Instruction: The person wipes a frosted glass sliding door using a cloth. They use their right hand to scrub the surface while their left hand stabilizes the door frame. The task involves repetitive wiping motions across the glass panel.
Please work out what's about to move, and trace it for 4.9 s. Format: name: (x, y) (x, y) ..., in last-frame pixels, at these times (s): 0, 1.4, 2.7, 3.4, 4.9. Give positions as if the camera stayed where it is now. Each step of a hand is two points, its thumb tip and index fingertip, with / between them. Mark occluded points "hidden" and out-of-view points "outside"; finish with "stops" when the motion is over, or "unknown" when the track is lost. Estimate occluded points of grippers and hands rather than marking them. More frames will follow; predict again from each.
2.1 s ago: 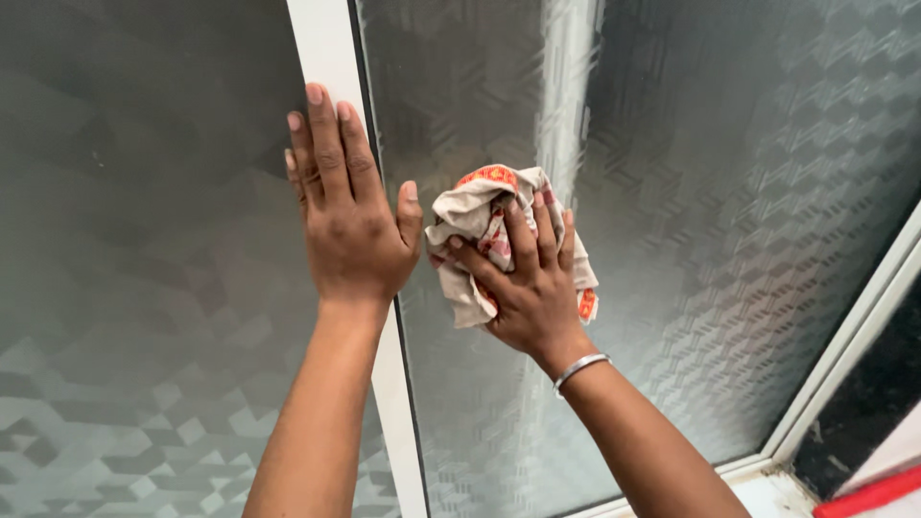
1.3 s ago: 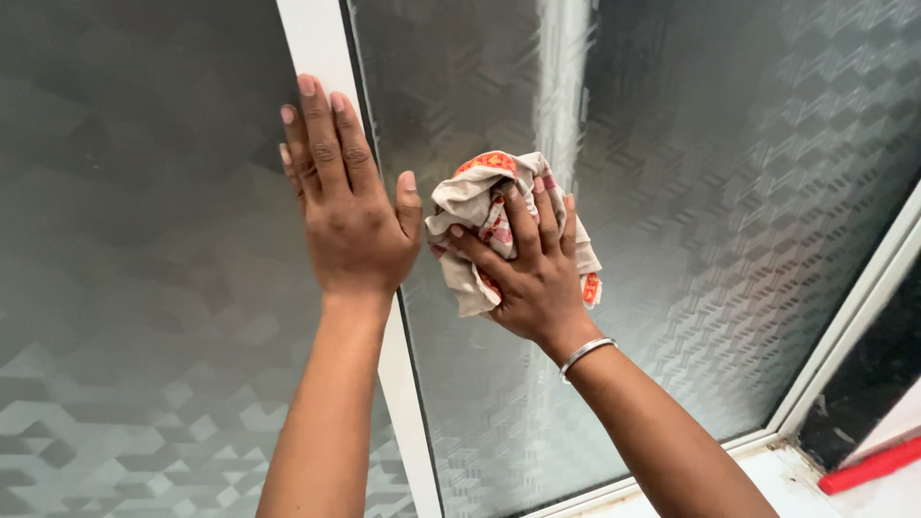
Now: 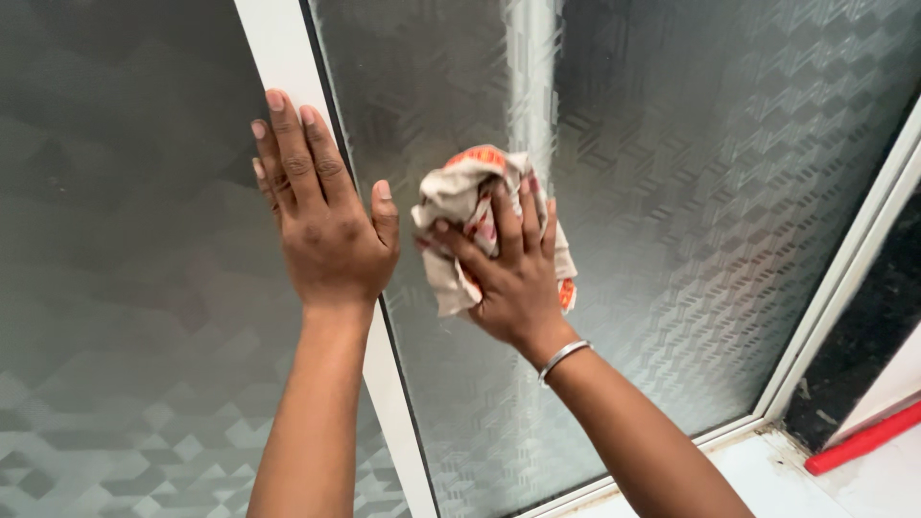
beige cloth with orange trim: (489, 227) (461, 205) (468, 245) (481, 251) (516, 280)
left hand: (374, 177)/(306, 114) (385, 192)/(294, 118) (386, 200)/(298, 142) (380, 204)/(295, 145) (341, 210)/(283, 148)
right hand: (448, 264)/(436, 221) (423, 245)/(401, 201) (433, 278)/(412, 244) (448, 286)/(430, 251) (497, 308)/(470, 284)

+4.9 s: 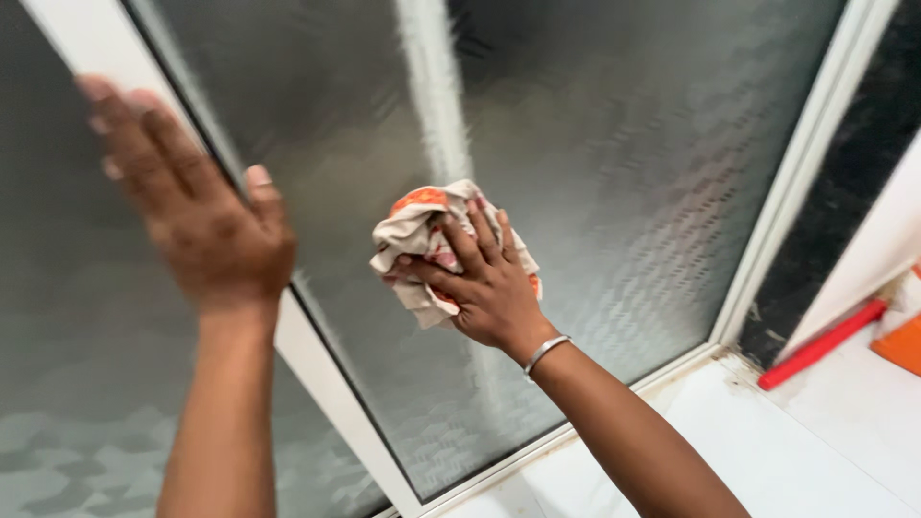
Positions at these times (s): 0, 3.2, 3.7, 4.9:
beige cloth with orange trim: (450, 250) (603, 148) (658, 144) (634, 142)
left hand: (240, 188)/(144, 120) (350, 177)/(329, 114) (530, 146)/(525, 71) (558, 145)/(521, 55)
right hand: (434, 281)/(401, 258) (552, 172)/(583, 116) (617, 154)/(655, 102) (587, 162)/(623, 113)

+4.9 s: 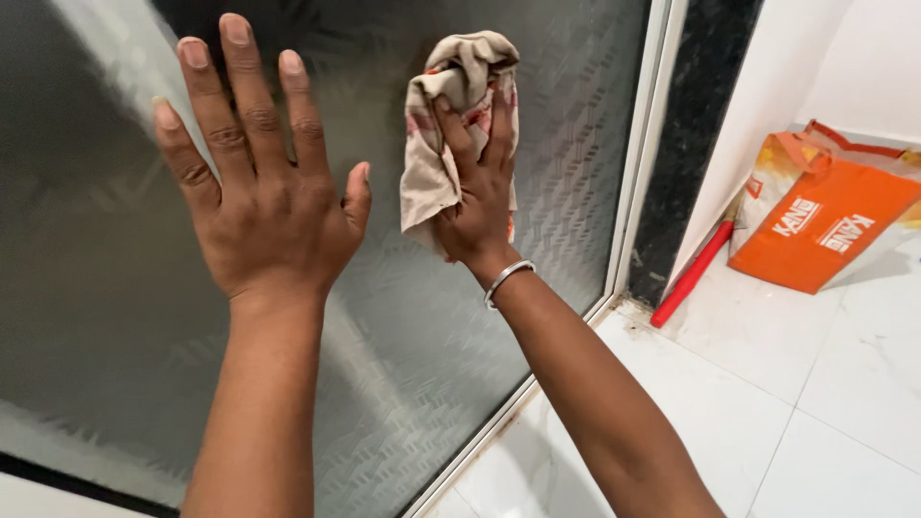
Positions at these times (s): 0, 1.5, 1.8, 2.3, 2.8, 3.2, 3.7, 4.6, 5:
beige cloth with orange trim: (459, 137) (479, 164) (509, 249) (470, 251) (472, 303) (460, 309) (439, 341) (287, 367) (220, 304)
left hand: (363, 155)/(282, 50) (365, 150)/(284, 51) (365, 156)/(291, 60) (375, 149)/(297, 50) (378, 170)/(295, 78) (391, 244)/(346, 188) (295, 456)/(285, 413) outside (52, 412)/outside
right hand: (418, 164)/(438, 107) (462, 188)/(473, 132) (489, 253)/(515, 208) (460, 285)/(453, 231) (469, 332)/(457, 281) (460, 348)/(446, 292) (433, 380)/(420, 321) (271, 424)/(233, 407) (207, 368)/(165, 337)

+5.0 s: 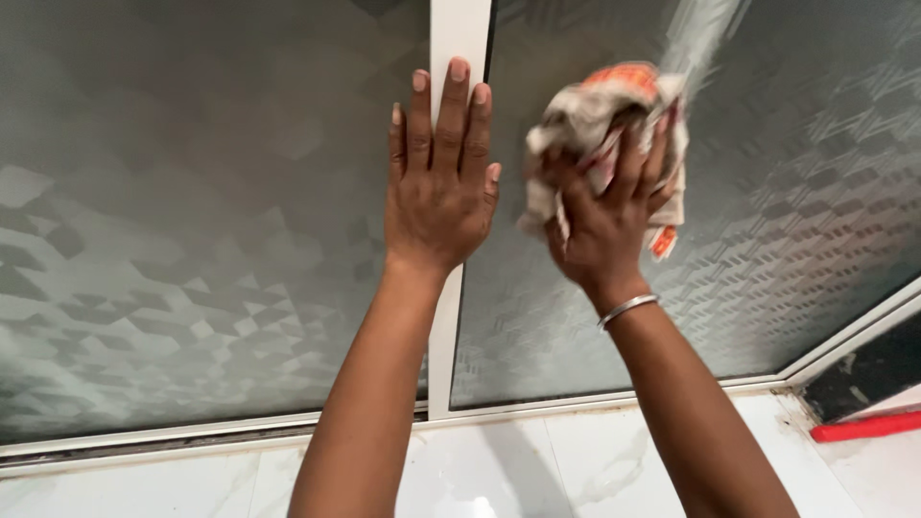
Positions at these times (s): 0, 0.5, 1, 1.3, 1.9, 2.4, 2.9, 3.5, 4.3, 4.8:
beige cloth with orange trim: (604, 151) (567, 133) (539, 239) (590, 127) (555, 234) (529, 295) (545, 261) (555, 287) (630, 241) (773, 206)
left hand: (495, 156)/(483, 80) (516, 185)/(473, 87) (518, 191)/(470, 93) (516, 183)/(471, 93) (518, 180)/(473, 95) (516, 179)/(474, 98) (513, 175)/(469, 93) (506, 170)/(465, 95) (493, 158)/(461, 90) (495, 155)/(467, 88)
right hand: (554, 193)/(551, 152) (503, 193)/(508, 153) (496, 268)/(484, 245) (531, 179)/(532, 132) (511, 268)/(503, 239) (499, 328)/(486, 307) (509, 289)/(496, 272) (517, 312)/(511, 291) (573, 268)/(583, 228) (728, 224)/(770, 178)

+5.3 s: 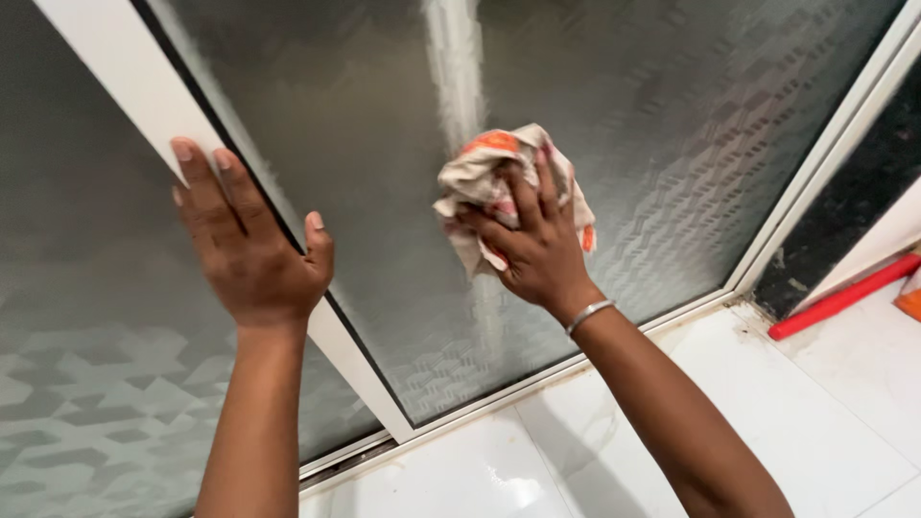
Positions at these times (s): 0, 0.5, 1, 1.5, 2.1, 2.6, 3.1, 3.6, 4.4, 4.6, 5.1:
beige cloth with orange trim: (512, 193) (715, 115) (580, 121) (413, 278) (386, 139) (236, 66) (271, 177) (172, 47) (217, 89) outside (222, 36)
left hand: (306, 209)/(223, 160) (316, 208)/(235, 149) (305, 210)/(227, 159) (315, 221)/(230, 164) (305, 229)/(225, 172) (299, 266)/(252, 208) (285, 391)/(267, 329) (321, 514)/(281, 479) (357, 468)/(322, 438) (306, 415)/(258, 380) (124, 124)/outside
right hand: (484, 235)/(470, 212) (689, 129)/(729, 79) (546, 152)/(562, 82) (376, 319)/(368, 309) (347, 194)/(323, 159) (218, 157)/(131, 58) (238, 238)/(182, 177) (152, 130)/(28, 14) (188, 150)/(73, 64) (219, 55)/outside (205, 106)/(80, 5)

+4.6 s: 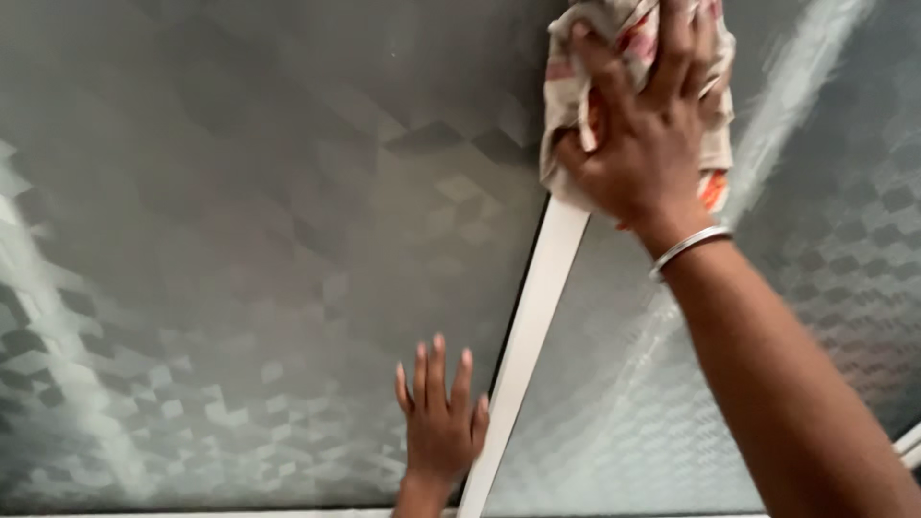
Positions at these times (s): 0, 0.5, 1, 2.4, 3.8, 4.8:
beige cloth with orange trim: (638, 89) (607, 124) (640, 55) (525, 320) (620, 51) (707, 88)
left hand: (483, 393)/(466, 349) (496, 152)/(475, 82) (494, 161)/(477, 97) (476, 159)/(457, 96) (474, 171)/(450, 109) (459, 178)/(427, 114)
right hand: (581, 131)/(580, 40) (551, 155)/(553, 93) (588, 53)/outside (493, 324)/(486, 299) (562, 54)/outside (679, 71)/(703, 15)

